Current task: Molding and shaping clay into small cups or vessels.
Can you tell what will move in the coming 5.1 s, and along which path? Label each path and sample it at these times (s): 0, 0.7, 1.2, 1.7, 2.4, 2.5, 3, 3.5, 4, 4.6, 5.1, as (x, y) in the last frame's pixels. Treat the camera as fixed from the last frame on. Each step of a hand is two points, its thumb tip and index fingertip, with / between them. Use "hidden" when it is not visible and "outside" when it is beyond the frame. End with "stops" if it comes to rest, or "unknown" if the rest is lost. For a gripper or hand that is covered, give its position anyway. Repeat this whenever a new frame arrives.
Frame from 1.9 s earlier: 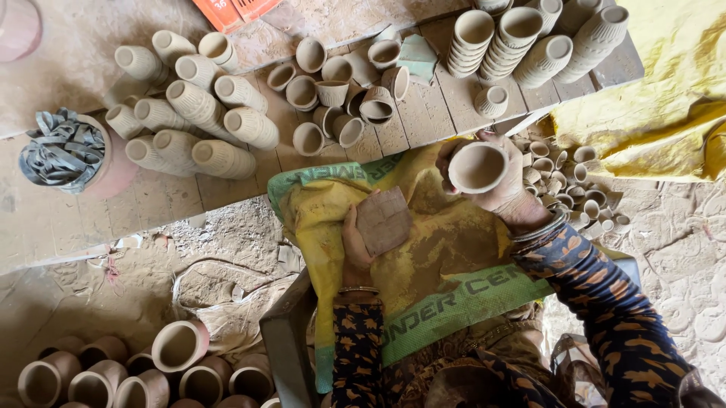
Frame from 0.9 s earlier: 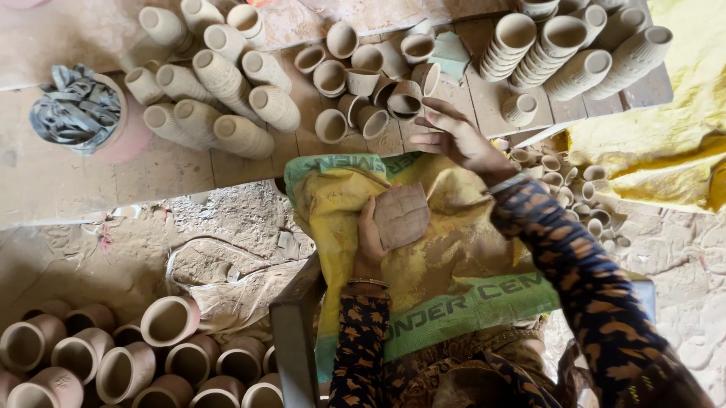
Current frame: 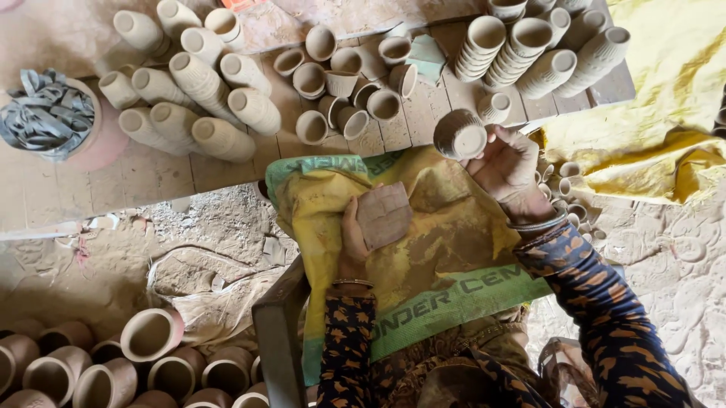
small ribbed clay cup: (383, 105) (383, 105) (385, 107) (442, 128) (464, 121) (462, 120) (465, 136) (486, 146) (490, 154) (474, 184) (465, 241)
square piece of brown sandpaper: (382, 215) (383, 216) (387, 215) (388, 214) (385, 215) (386, 214) (385, 213) (385, 213) (383, 213) (378, 212) (402, 243)
left hand: (352, 194)/(381, 185) (352, 196)/(380, 188) (356, 195)/(383, 185) (357, 195)/(384, 186) (355, 196)/(381, 185) (354, 196)/(381, 186) (354, 194)/(380, 184) (353, 192)/(381, 183) (352, 192)/(380, 182) (342, 199)/(375, 183) (506, 311)/(507, 265)
right hand: (499, 125)/(496, 134) (501, 172)/(507, 163) (394, 152)/(394, 134) (476, 122)/(472, 118) (495, 127)/(490, 123) (493, 127)/(489, 126) (500, 132)/(490, 132) (509, 135)/(472, 139) (501, 121)/(454, 147) (497, 151)/(461, 154) (495, 261)/(463, 216)

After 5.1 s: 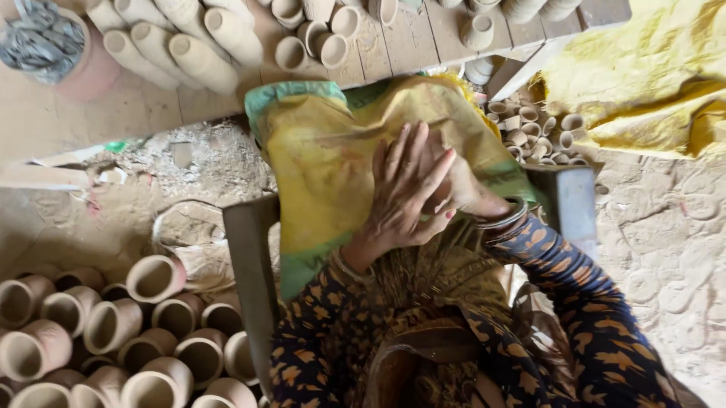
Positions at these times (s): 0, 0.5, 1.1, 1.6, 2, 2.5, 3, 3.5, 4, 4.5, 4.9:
small ribbed clay cup: (421, 151) (414, 196) hidden hidden hidden (413, 192) hidden hidden hidden (409, 170) (417, 148)
square piece of brown sandpaper: (362, 157) (382, 182) hidden hidden hidden hidden hidden hidden hidden hidden hidden
left hand: (451, 205)/(445, 149) (406, 180)/(371, 134) (387, 167)/(395, 151) (451, 218)/(451, 202) (430, 181)/(431, 151) (402, 160)/(409, 144) (423, 187)/(425, 166) (485, 187)/(488, 164) (460, 127)/(461, 108) (428, 102)/(438, 118) (480, 102)/(476, 98)
right hand: (438, 154)/(414, 119) (403, 176)/(399, 174) (412, 170)/(412, 171) (410, 175)/(404, 162) (411, 165)/(412, 152) (411, 170)/(408, 154) (420, 171)/(417, 171) (432, 142)/(428, 138) (436, 131)/(440, 125) (411, 159)/(410, 140) (457, 150)/(439, 137)

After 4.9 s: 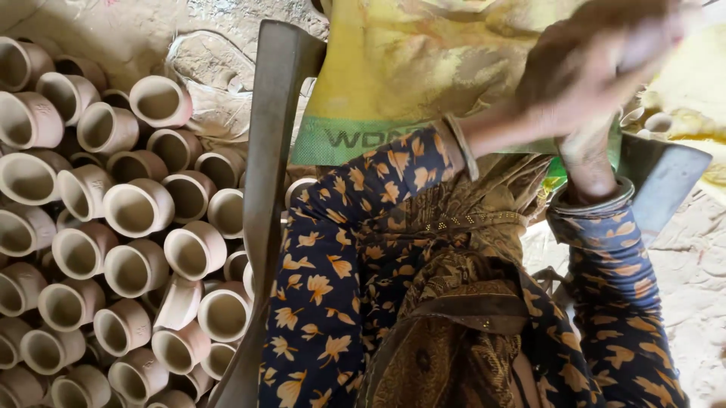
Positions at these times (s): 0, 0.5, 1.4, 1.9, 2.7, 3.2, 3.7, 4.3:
small ribbed clay cup: (542, 61) (576, 25) (600, 28) (624, 13) (633, 19) (630, 28) (612, 31) (609, 23)
square piece of brown sandpaper: hidden hidden hidden hidden hidden (456, 142) (546, 243) (385, 119)
yellow and green cement sack: (437, 51) (446, 45) (456, 38) (482, 13) (443, 66) (446, 78) (443, 82) (441, 77)
right hand: (587, 83)/(562, 66) (570, 56)/(610, 10) (660, 15)/(621, 8) (689, 9)/outside (697, 5)/(644, 2) (690, 6)/(637, 10) (669, 11)/(616, 20) (671, 8)/(614, 14)

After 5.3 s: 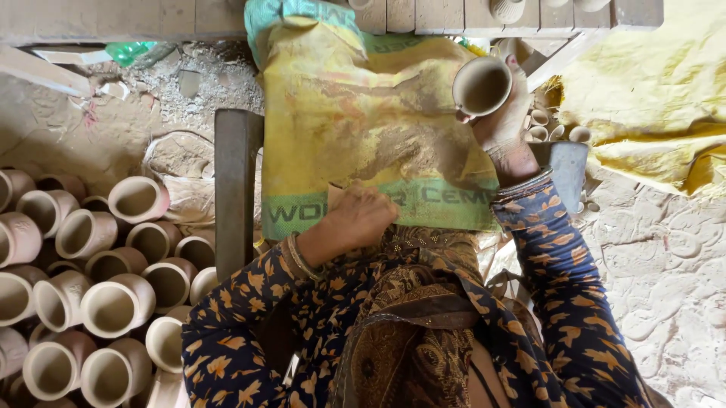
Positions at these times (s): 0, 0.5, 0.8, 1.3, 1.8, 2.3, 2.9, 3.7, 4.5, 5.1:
small ribbed clay cup: (482, 87) (482, 120) (467, 123) (474, 116) (459, 115) (421, 158) (426, 161) (430, 165) (433, 158) (436, 153)
square piece of brown sandpaper: (338, 196) (389, 144) (452, 128) (440, 141) (430, 152) (395, 121) (407, 136) (421, 154) (417, 173) (414, 188)
yellow and green cement sack: (372, 127) (372, 143) stops
left hand: (375, 216)/(377, 219) (399, 150)/(410, 120) (448, 159)/(459, 130) (468, 185)/(482, 146) (410, 137)/(425, 101) (390, 144)/(403, 97) (441, 186)/(445, 142) (454, 172)/(457, 134) (428, 165)/(444, 135) (434, 191)/(441, 150)
right hand: (522, 60)/(483, 65) (505, 85)/(454, 118) (491, 90)/(455, 94) (492, 94)/(479, 95) (509, 107)/(474, 92) (416, 205)/(406, 141) (412, 192)/(412, 141) (360, 209)/(356, 169) (419, 187)/(407, 148) (420, 182)/(416, 129)

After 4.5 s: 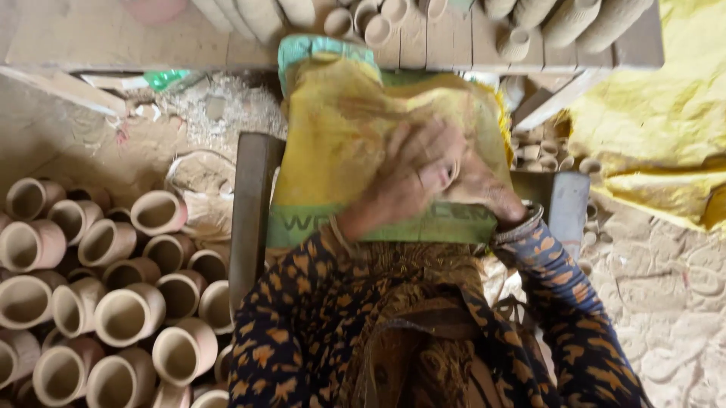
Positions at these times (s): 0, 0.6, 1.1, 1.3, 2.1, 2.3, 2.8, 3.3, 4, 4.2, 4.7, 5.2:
small ribbed clay cup: (442, 168) (445, 163) (440, 164) (440, 165) (438, 166) (438, 167) (445, 148) (455, 142) (450, 149) (446, 149) (443, 146) (446, 139)
square piece of brown sandpaper: (427, 178) (423, 191) (436, 161) (432, 157) (413, 142) (408, 138) (427, 172) (443, 181) (442, 181) (438, 178) (430, 171) (440, 168)
left hand: (437, 171)/(452, 144) (442, 195)/(449, 156) (440, 183)/(451, 157) (448, 182)/(459, 166) (442, 178)/(450, 165) (407, 149)/(418, 116) (460, 210)/(460, 168) (470, 210)/(475, 170) (465, 190)/(459, 157) (455, 190)/(452, 158) (451, 184)/(444, 162) (458, 182)/(449, 144)
right hand: (428, 194)/(418, 158) (429, 190)/(427, 141) (425, 190)/(425, 144) (428, 188)/(425, 153) (423, 184)/(423, 151) (418, 195)/(420, 145) (431, 162)/(438, 135) (444, 153)/(458, 128) (446, 147)/(463, 130) (433, 153)/(452, 130) (436, 162)/(447, 132) (441, 142)/(452, 127)

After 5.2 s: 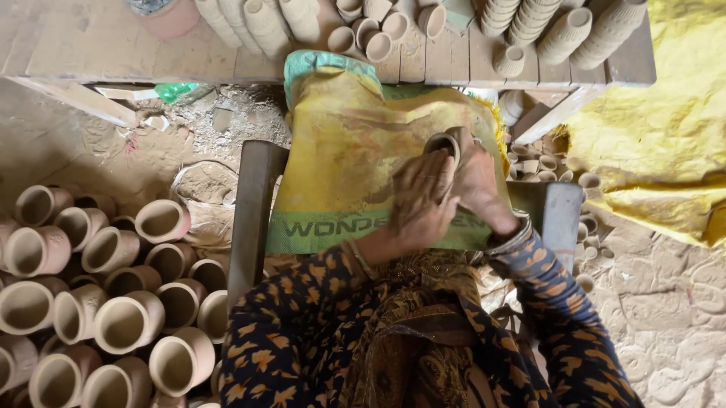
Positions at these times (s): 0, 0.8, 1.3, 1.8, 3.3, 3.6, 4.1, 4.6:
small ribbed clay cup: (445, 151) (441, 170) (438, 184) (441, 164) (430, 178) (434, 177) (425, 183) (409, 176)
square piece of brown sandpaper: (437, 178) (413, 153) (399, 139) (392, 148) hidden hidden (396, 147) (392, 142)
left hand: (454, 191)/(444, 155) (465, 217)/(478, 179) (403, 148)/(411, 118) (387, 166)/(394, 128) (419, 174)/(409, 138) (424, 180)/(407, 140) (408, 149)/(403, 122) (377, 120)/(393, 101)
right hand: (440, 153)/(450, 139) (426, 207)/(422, 158) (425, 210)/(422, 157) (443, 186)/(429, 150) (427, 181)/(412, 177) (427, 178)/(415, 172) (423, 187)/(415, 182) (421, 196)/(412, 186)

